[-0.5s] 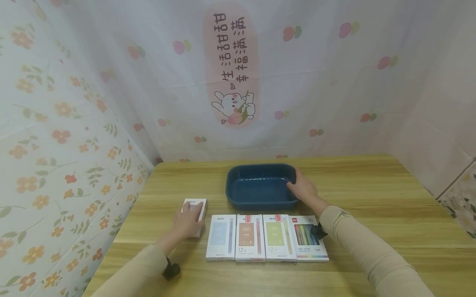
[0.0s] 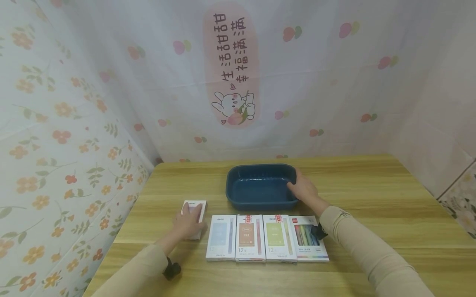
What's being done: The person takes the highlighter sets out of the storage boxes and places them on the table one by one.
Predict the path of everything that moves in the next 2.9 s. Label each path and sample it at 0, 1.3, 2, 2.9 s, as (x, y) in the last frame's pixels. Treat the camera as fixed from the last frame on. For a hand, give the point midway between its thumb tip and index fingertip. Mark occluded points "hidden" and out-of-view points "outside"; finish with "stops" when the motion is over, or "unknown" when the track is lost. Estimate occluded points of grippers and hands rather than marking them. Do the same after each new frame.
white and purple highlighter box: (191, 219) (192, 228) (194, 236) hidden
left hand: (205, 214) (206, 224) (209, 231) unknown

